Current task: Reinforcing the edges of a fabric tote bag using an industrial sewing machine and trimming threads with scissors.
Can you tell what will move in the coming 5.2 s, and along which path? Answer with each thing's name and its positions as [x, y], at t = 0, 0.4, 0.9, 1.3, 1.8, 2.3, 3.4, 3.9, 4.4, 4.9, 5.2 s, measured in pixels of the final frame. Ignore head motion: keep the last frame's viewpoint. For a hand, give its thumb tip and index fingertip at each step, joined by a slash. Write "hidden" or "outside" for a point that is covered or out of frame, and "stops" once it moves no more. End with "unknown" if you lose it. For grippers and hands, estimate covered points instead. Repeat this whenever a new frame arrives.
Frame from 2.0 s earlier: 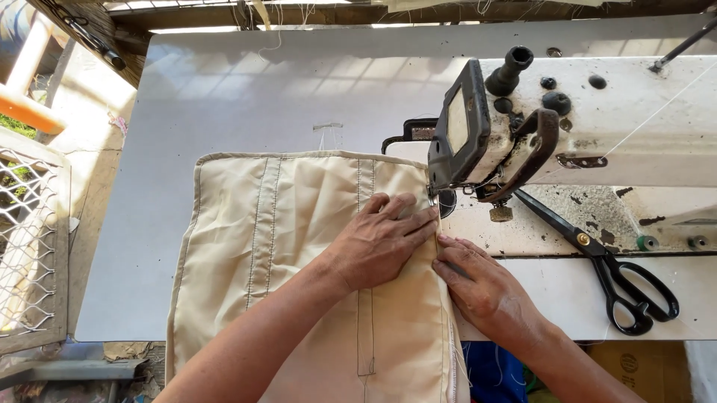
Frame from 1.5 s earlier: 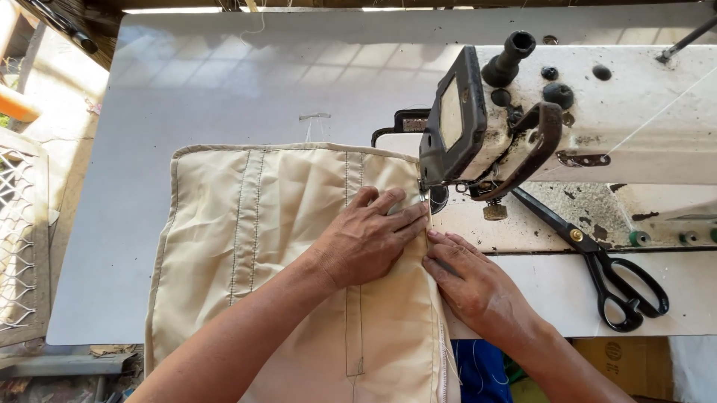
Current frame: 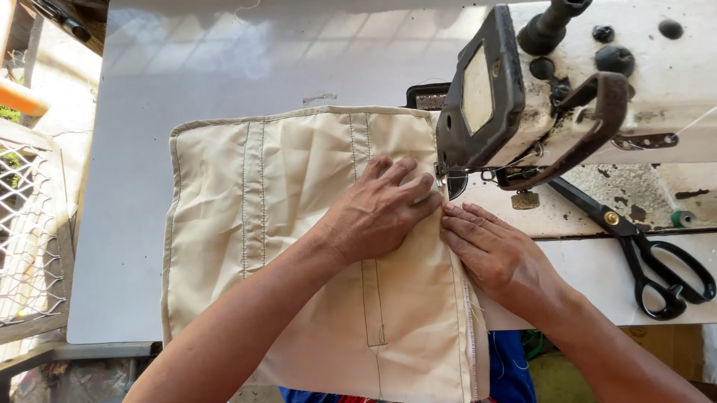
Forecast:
cream fabric tote bag with green handles: [314, 244] [310, 219] [307, 162] [306, 161] [305, 163] [302, 162] [302, 167] [288, 185] [289, 188] [300, 171] [299, 172]
left hand: [417, 205]/[432, 200] [421, 205]/[426, 205] [381, 264]/[385, 238] [379, 293]/[389, 292] [366, 294]/[384, 273] [367, 284]/[370, 273] [368, 329]/[369, 331] [363, 353]/[340, 337] [364, 342]/[357, 344] [367, 339]/[360, 340] [372, 347]/[361, 347]
right hand: [449, 248]/[439, 235] [446, 224]/[434, 211] [443, 210]/[434, 218] [421, 240]/[411, 236] [410, 244]/[400, 242] [412, 242]/[403, 239] [412, 259]/[404, 256] [380, 318]/[366, 314] [382, 325]/[374, 321] [381, 310]/[396, 302] [381, 311]/[396, 303]

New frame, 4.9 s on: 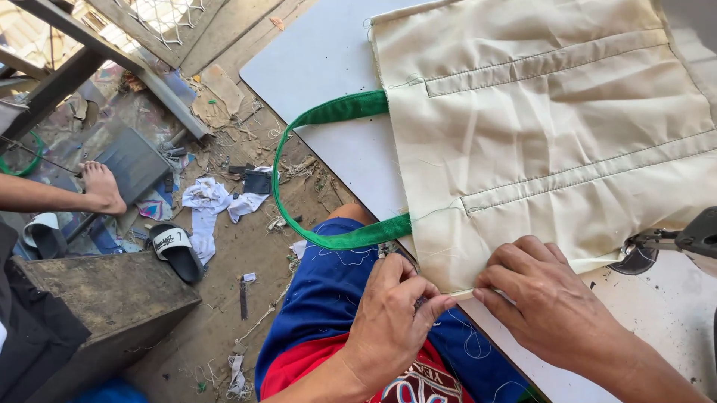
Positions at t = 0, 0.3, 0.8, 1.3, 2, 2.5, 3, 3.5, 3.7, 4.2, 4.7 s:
cream fabric tote bag with green handles: [547, 128] [547, 128] [546, 131] [539, 140] [491, 178] [499, 179] [498, 180] [497, 177] [502, 179] [507, 183] [520, 169]
left hand: [454, 300]/[436, 293] [453, 309]/[440, 300] [449, 298]/[432, 311] [455, 316]/[428, 303] [584, 252]/[587, 257] [623, 273]/[603, 275] [605, 277]/[618, 278] [596, 297]/[606, 283] [585, 302]/[612, 288] [583, 303]/[604, 294] [601, 291]/[620, 283]
right hand: [475, 291]/[488, 297] [475, 292]/[487, 298] [470, 292]/[487, 298] [467, 319]/[466, 307] [478, 371]/[492, 363] [479, 373]/[499, 366] [480, 374]/[500, 368] [484, 375]/[501, 369] [486, 378]/[502, 370] [511, 402]/[504, 375] [524, 386]/[519, 367]

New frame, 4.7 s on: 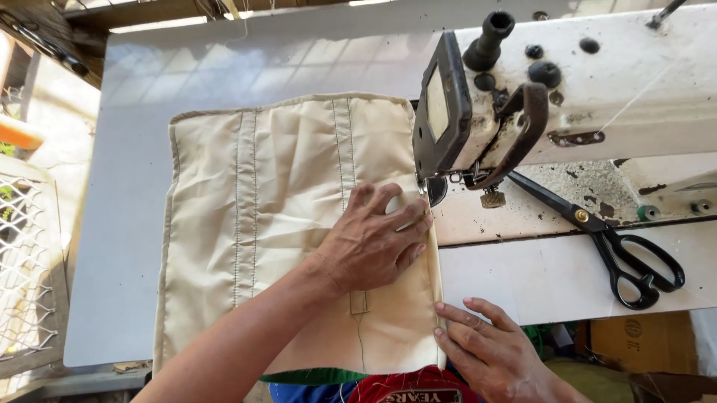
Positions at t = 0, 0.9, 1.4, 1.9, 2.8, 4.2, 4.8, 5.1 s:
cream fabric tote bag with green handles: [299, 226] [302, 223] [302, 222] [300, 223] [301, 210] [301, 207] [302, 198] [303, 201]
left hand: [421, 240]/[427, 221] [434, 216]/[429, 223] [425, 228]/[418, 226] [417, 236]/[425, 225] [420, 227]/[427, 214] [430, 242]/[430, 212] [426, 222]/[424, 209] [423, 237]/[424, 221]
right hand: [447, 352]/[437, 338] [440, 340]/[438, 325] [440, 341]/[439, 324] [445, 341]/[438, 326] [445, 324]/[437, 308] [448, 324]/[436, 311] [449, 310]/[438, 297] [449, 310]/[437, 297]

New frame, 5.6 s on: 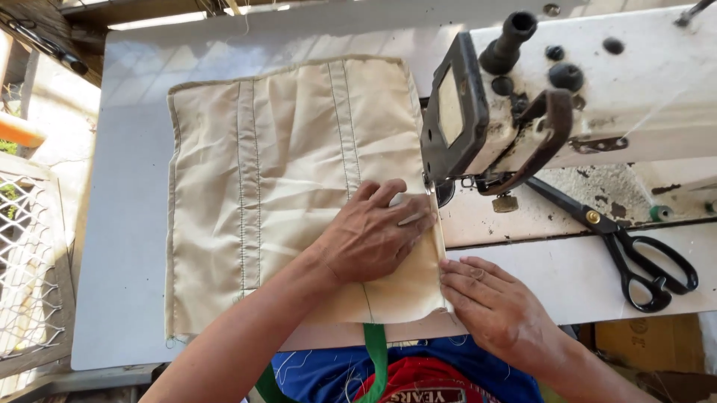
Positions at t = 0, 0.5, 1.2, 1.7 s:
left hand: [424, 237]/[429, 221] [445, 214]/[437, 224] [431, 245]/[434, 227] [422, 228]/[427, 210]
right hand: [447, 304]/[438, 291] [446, 299]/[441, 291] [447, 305]/[434, 286] [445, 279]/[435, 268]

